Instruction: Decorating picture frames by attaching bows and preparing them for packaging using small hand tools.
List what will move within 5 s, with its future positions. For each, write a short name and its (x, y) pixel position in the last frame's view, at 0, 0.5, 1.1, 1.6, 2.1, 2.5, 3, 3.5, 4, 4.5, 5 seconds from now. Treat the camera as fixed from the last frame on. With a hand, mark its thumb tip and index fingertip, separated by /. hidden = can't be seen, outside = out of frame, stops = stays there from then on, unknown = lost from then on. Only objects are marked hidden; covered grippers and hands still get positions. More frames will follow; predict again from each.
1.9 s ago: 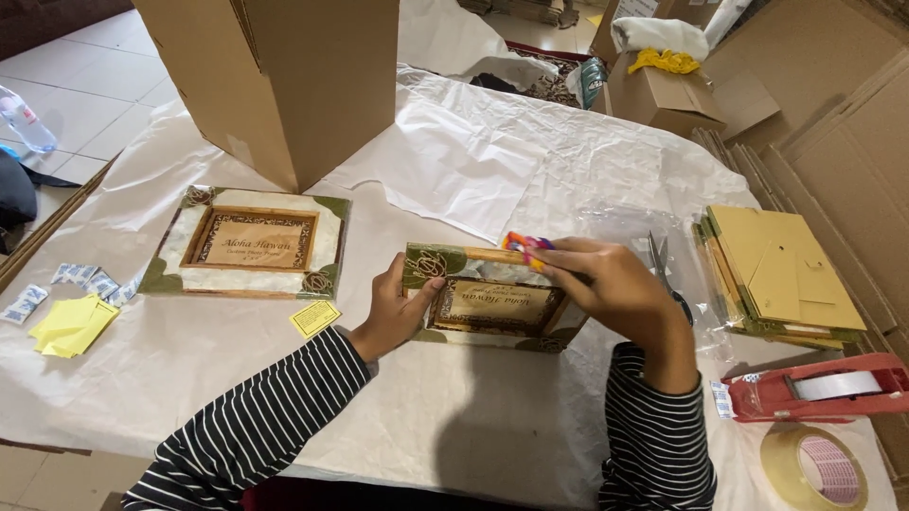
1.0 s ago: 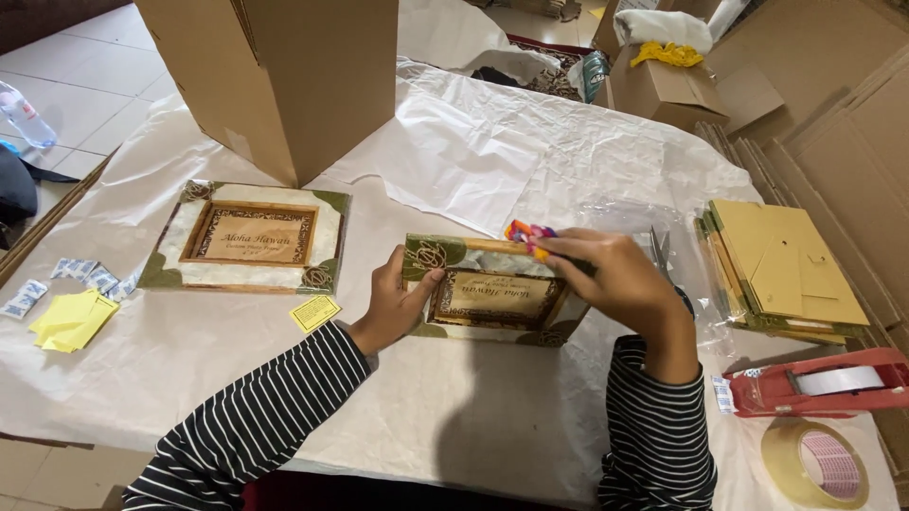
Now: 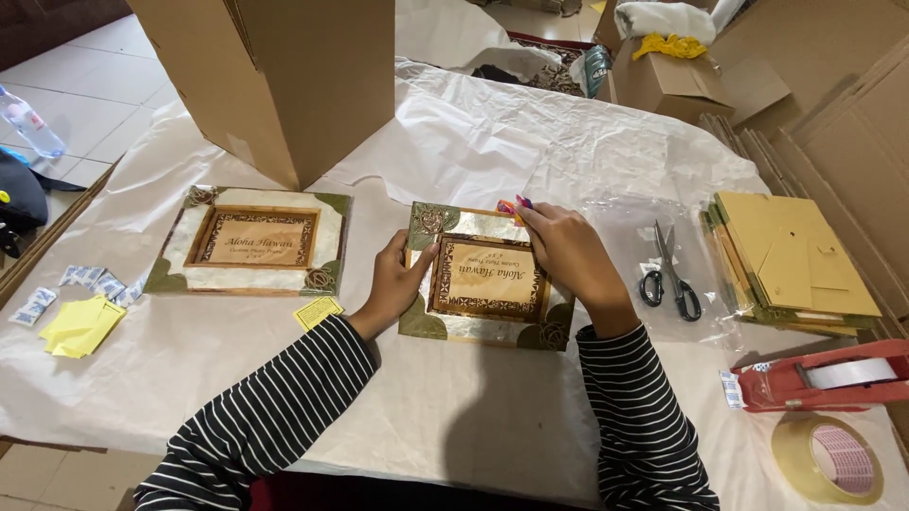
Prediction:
small multicolored cloth: (516, 209) (516, 208) (481, 206) (526, 214) (449, 201) (494, 213) (448, 211) (493, 210) (565, 205) (556, 210) (554, 219)
right hand: (530, 233)/(514, 216) (531, 233)/(516, 216) (499, 228)/(486, 212) (538, 231)/(528, 221) (466, 250)/(449, 230) (509, 243)/(500, 229) (449, 266)/(445, 221) (497, 240)/(490, 222) (576, 223)/(560, 216) (570, 228)/(549, 223) (554, 229)/(545, 213)

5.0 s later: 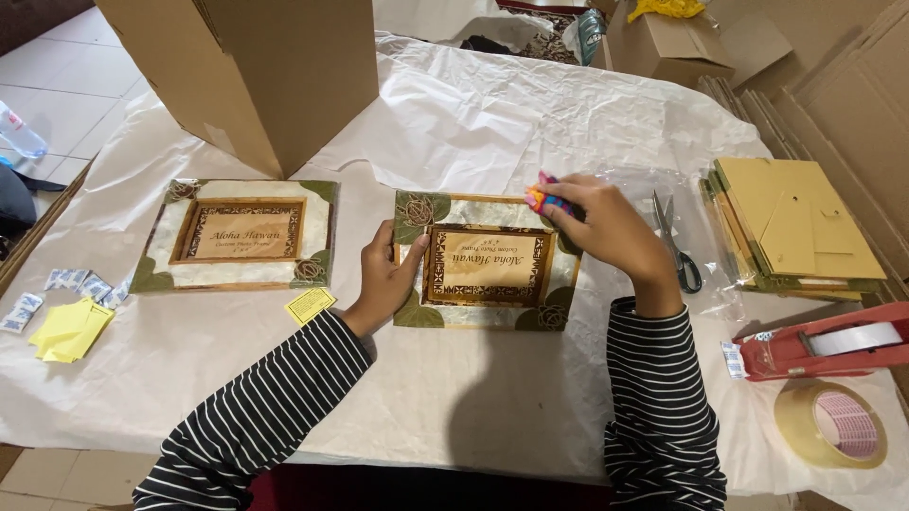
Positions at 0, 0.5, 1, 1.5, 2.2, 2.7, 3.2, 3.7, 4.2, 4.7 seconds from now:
small multicolored cloth: (545, 196) (570, 195) (591, 182) (565, 201) (569, 193) (582, 187) (564, 207) (560, 201) (558, 202) (579, 193)
right hand: (546, 207)/(536, 191) (571, 206)/(564, 201) (595, 195)/(586, 186) (557, 223)/(545, 196) (551, 212)/(550, 202) (586, 173)/(570, 185) (556, 230)/(551, 192) (548, 221)/(551, 197) (550, 208)/(547, 193) (577, 194)/(574, 187)

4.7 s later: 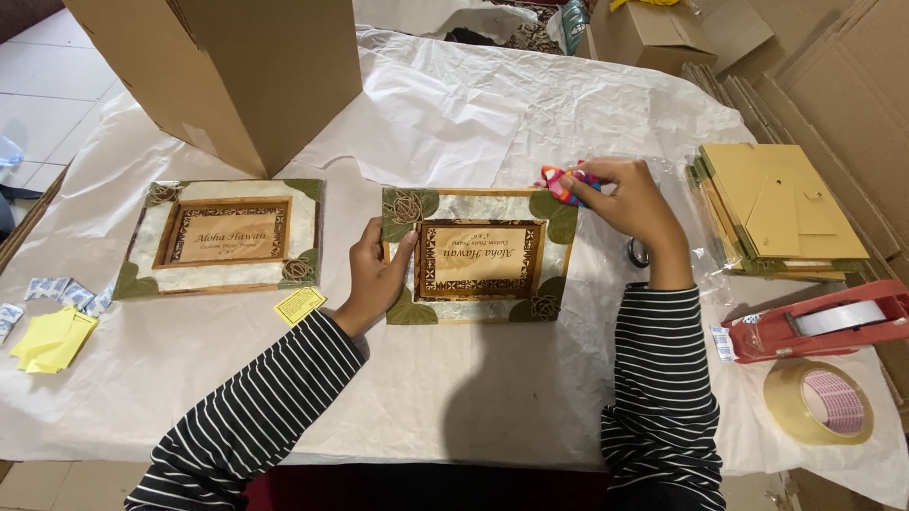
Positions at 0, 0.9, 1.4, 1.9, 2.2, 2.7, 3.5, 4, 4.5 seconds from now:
small multicolored cloth: (567, 183) (571, 185) (582, 176) (567, 205) (568, 204) (590, 180) (561, 195) (549, 197) (577, 169)
right hand: (565, 185)/(561, 177) (559, 197)/(553, 189) (580, 172)/(579, 173) (558, 220)/(569, 201) (561, 217)/(569, 202) (588, 187)/(596, 175) (561, 206)/(558, 192) (550, 206)/(544, 194) (572, 182)/(570, 172)

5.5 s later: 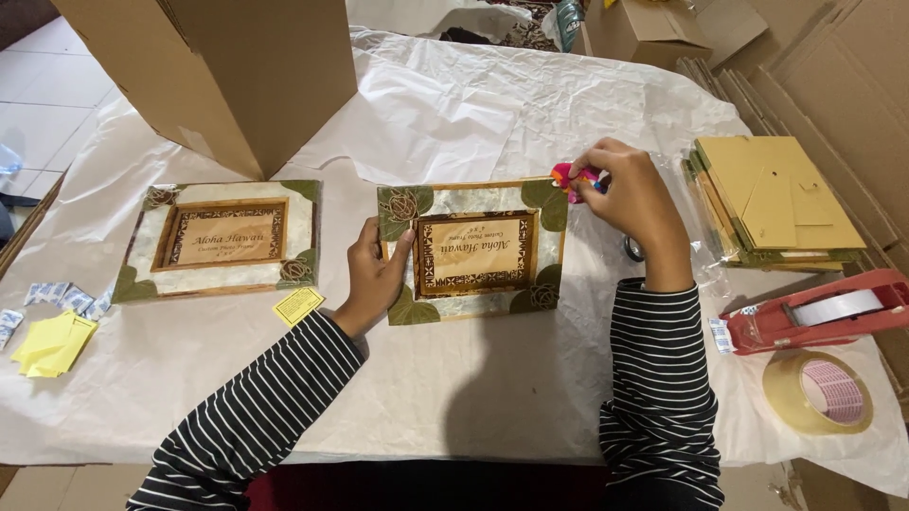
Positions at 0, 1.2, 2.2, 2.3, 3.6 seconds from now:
small multicolored cloth: (574, 179) (566, 221) (549, 208) (550, 208) (549, 195)
right hand: (577, 189)/(570, 178) (570, 224)/(567, 216) (553, 214)/(548, 205) (550, 214)/(544, 203) (547, 205)/(544, 195)

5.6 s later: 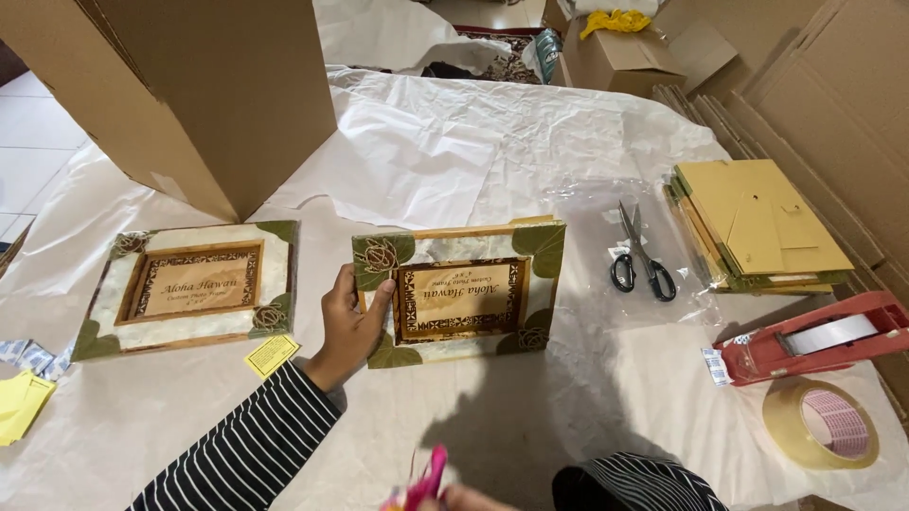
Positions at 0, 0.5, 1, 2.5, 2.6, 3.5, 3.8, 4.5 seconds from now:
small multicolored cloth: hidden hidden (395, 479) (412, 279) (415, 275) (449, 312) (458, 278) (447, 286)
left hand: (384, 284)/(378, 273) (387, 285)/(378, 279) (387, 286)/(378, 282) (393, 288)/(374, 269) (393, 289)/(373, 269) (400, 294)/(371, 268) stops

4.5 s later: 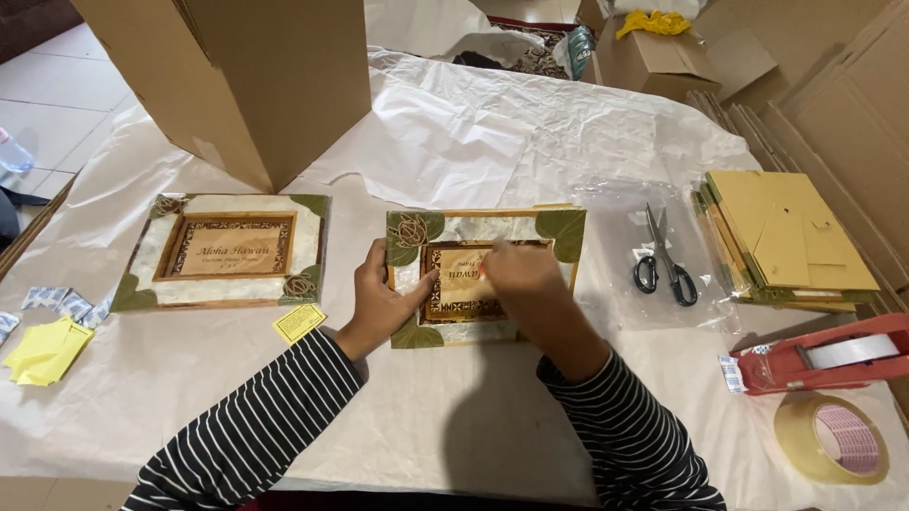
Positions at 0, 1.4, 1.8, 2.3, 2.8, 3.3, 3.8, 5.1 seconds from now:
green and cream picture frame: (484, 277) (485, 277) (487, 280) (501, 265) (528, 252) (478, 252) (458, 249) (500, 286)
small multicolored cloth: (483, 268) (474, 227) (482, 225) (498, 242) (539, 265) (464, 270) (461, 279) (445, 265)
left hand: (438, 275)/(412, 245) (422, 262)/(412, 247) (425, 267)/(412, 248) (428, 273)/(405, 242) (413, 250)/(437, 237) (393, 238)/(424, 241) (390, 241)/(408, 241) (443, 307)/(431, 295)
right hand: (500, 252)/(504, 278) (485, 234)/(475, 229) (462, 232)/(484, 214) (469, 252)/(511, 234) (513, 275)/(555, 251) (450, 279)/(475, 263) (441, 296)/(473, 272) (436, 278)/(434, 242)

